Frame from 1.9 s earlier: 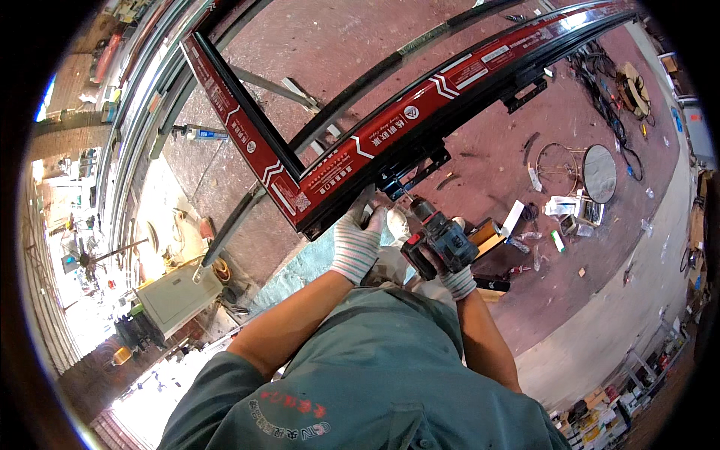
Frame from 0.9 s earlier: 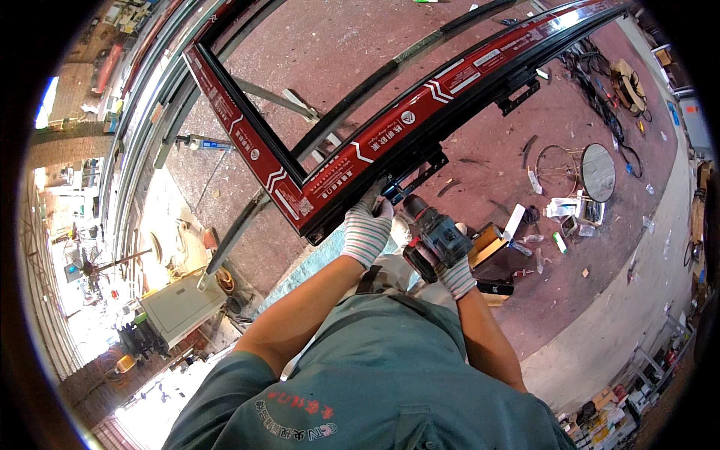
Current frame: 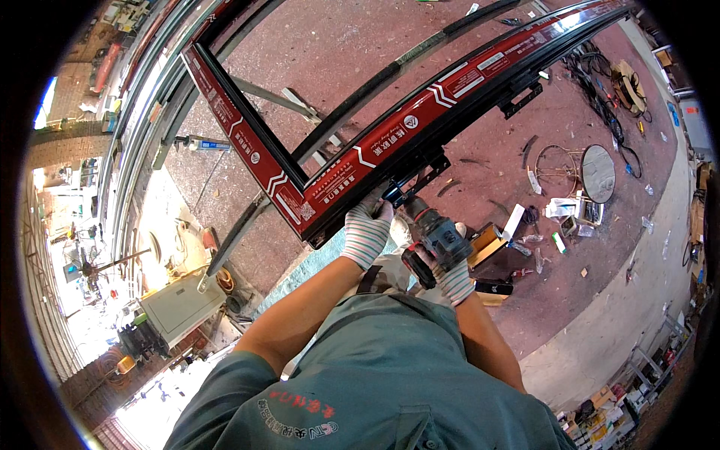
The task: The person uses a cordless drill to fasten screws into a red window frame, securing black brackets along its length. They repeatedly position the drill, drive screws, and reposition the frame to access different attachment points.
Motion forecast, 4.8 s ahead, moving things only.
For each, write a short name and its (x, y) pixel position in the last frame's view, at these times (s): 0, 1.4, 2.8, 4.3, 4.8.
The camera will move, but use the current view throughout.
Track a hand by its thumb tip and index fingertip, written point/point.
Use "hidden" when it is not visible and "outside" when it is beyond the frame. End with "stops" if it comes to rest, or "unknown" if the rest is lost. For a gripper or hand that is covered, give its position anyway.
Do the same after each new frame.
cordless drill: (441, 237) (442, 231) (440, 231) (446, 228) (453, 252)
left hand: (386, 204)/(386, 187) (389, 206)/(386, 205) (396, 202)/(392, 206) (397, 186)/(394, 206) (398, 211)/(392, 218)
right hand: (462, 240)/(438, 229) (418, 246)/(417, 236) (416, 243)/(416, 239) (439, 227)/(430, 215) (455, 252)/(447, 247)

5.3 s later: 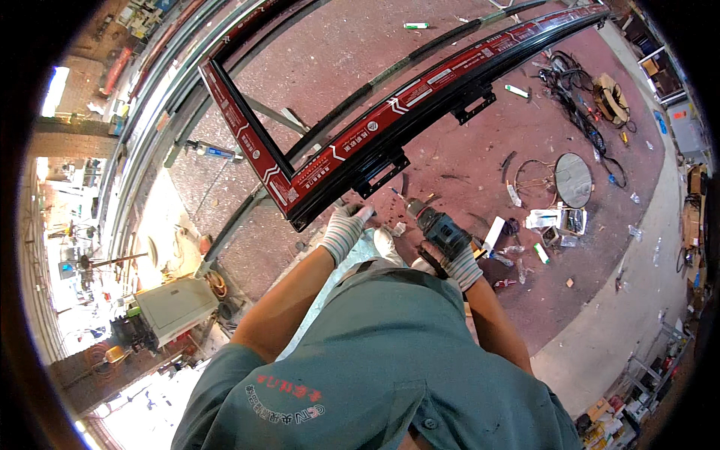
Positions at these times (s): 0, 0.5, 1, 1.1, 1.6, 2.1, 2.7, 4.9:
cordless drill: (442, 231) (440, 223) (450, 237) (450, 235) (433, 235) (440, 236) (438, 240) (416, 226)
handful of small screws: hidden hidden (379, 151) (377, 145) (367, 143) (372, 161) (369, 163) hidden
left hand: (372, 206)/(371, 212) (340, 127)/(341, 135) (374, 136)/(390, 127) (375, 133)/(392, 122) (359, 117)/(385, 113) (365, 130)/(388, 135) (364, 132)/(391, 134) (376, 177)/(369, 185)
right hand: (422, 246)/(425, 229) (434, 238)/(426, 224) (420, 241)/(429, 223) (417, 239)/(427, 222) (408, 244)/(412, 226) (411, 247)/(417, 231) (411, 252)/(418, 236) (395, 239)/(401, 225)

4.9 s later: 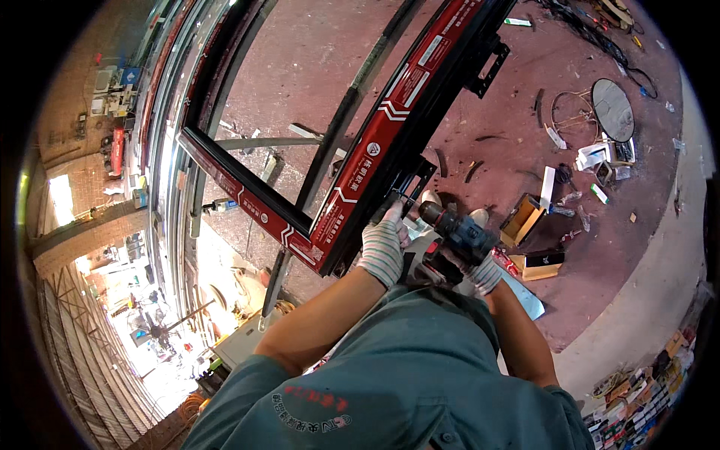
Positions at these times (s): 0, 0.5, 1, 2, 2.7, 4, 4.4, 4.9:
cordless drill: (464, 233) (453, 232) (448, 249) (453, 244) (461, 252) (459, 238) (461, 239) (458, 244)
left hand: (401, 200)/(397, 212) (341, 153)/(349, 160) (342, 156)/(344, 144) (351, 153)/(356, 147) (318, 168)/(332, 167) unknown
right hand: (445, 254)/(447, 237) (445, 236)/(441, 224) (439, 252)/(433, 237) (450, 233)/(442, 218) (446, 243)/(440, 230) (451, 229)/(447, 212) (455, 229)/(451, 215) (454, 233)/(446, 217)

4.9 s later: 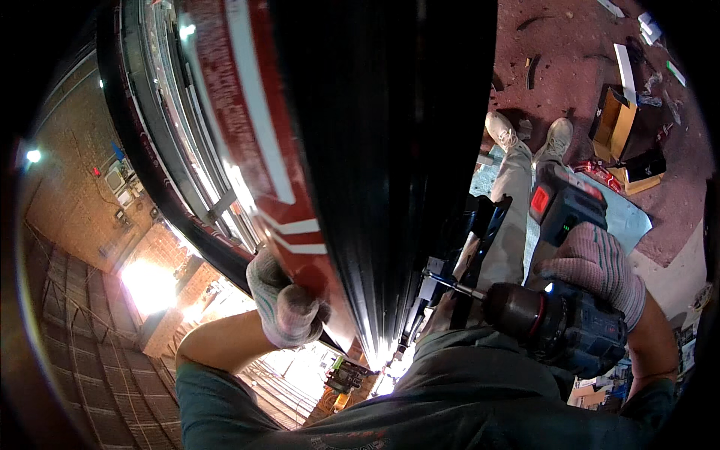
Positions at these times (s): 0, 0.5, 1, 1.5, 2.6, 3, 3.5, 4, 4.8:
cordless drill: (562, 321) (568, 306) (614, 326) (671, 237) hidden hidden hidden hidden hidden
handful of small screws: hidden hidden hidden hidden hidden hidden (563, 415) (604, 428) outside
left hand: (302, 263)/(318, 260) (296, 296)/(310, 235) (326, 257)/(334, 253) (458, 311)/(396, 247) (619, 346)/(618, 317) outside (559, 423)/(591, 416) (592, 437)/(607, 431) outside
right hand: (556, 287)/(542, 266) (539, 320)/(535, 288) (599, 321)/(607, 294) (666, 250)/(665, 239) (696, 301)/(700, 283) (663, 402)/(670, 380) unknown

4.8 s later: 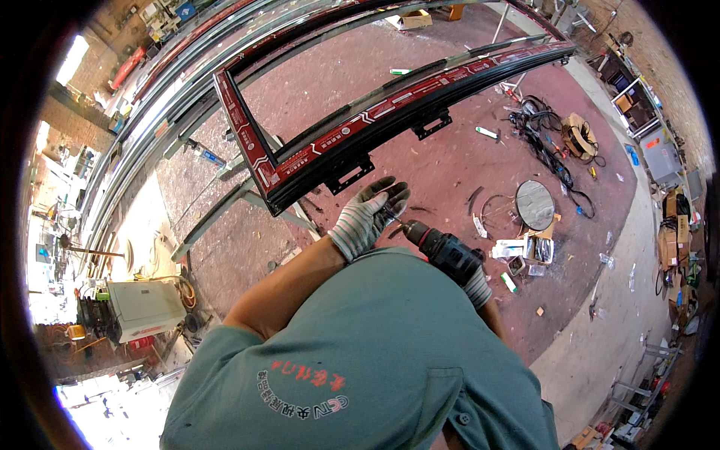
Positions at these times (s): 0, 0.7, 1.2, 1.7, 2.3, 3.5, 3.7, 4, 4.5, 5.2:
cordless drill: (449, 253) (437, 243) (436, 232) (431, 231) (420, 228) (383, 213) (380, 211) (380, 210) (375, 214) (364, 220)
handful of small screws: (388, 211) (381, 209) (377, 195) (367, 194) (358, 197) hidden hidden hidden hidden hidden
left hand: (382, 195)/(390, 181) (377, 195)/(384, 182) (375, 185)/(382, 175) (363, 180)/(365, 167) (354, 177)/(359, 167) (347, 181)/(349, 174) (349, 181)/(351, 173) (346, 181)/(350, 174) (345, 142)/(341, 136) (331, 150)/(334, 145)
right hand: (433, 245)/(425, 247) (419, 243)/(415, 241) (414, 234)/(412, 229) (416, 236)/(415, 228) (401, 234)/(405, 224) (361, 221)/(366, 205) (360, 219)/(368, 207) (363, 218)/(370, 206) (360, 213)/(362, 205) (369, 216)/(367, 204)

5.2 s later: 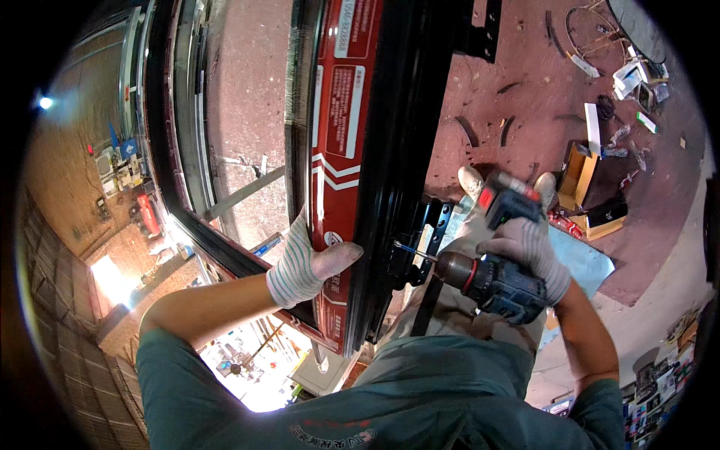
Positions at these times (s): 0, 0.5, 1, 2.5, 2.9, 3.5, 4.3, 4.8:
cordless drill: (497, 285) (499, 282) (506, 275) (644, 168) (647, 165) (669, 190) hidden hidden
left hand: (354, 253)/(350, 209) (352, 256)/(350, 209) (350, 257)/(349, 211) (458, 26)/(439, 29) (503, 67)/(488, 65) (614, 74)/(621, 95) unknown
right hand: (500, 262)/(484, 246) (500, 251)/(483, 238) (500, 257)/(481, 240) (621, 180)/(626, 162) (642, 168)/(623, 157) (666, 185)/(661, 167) unknown

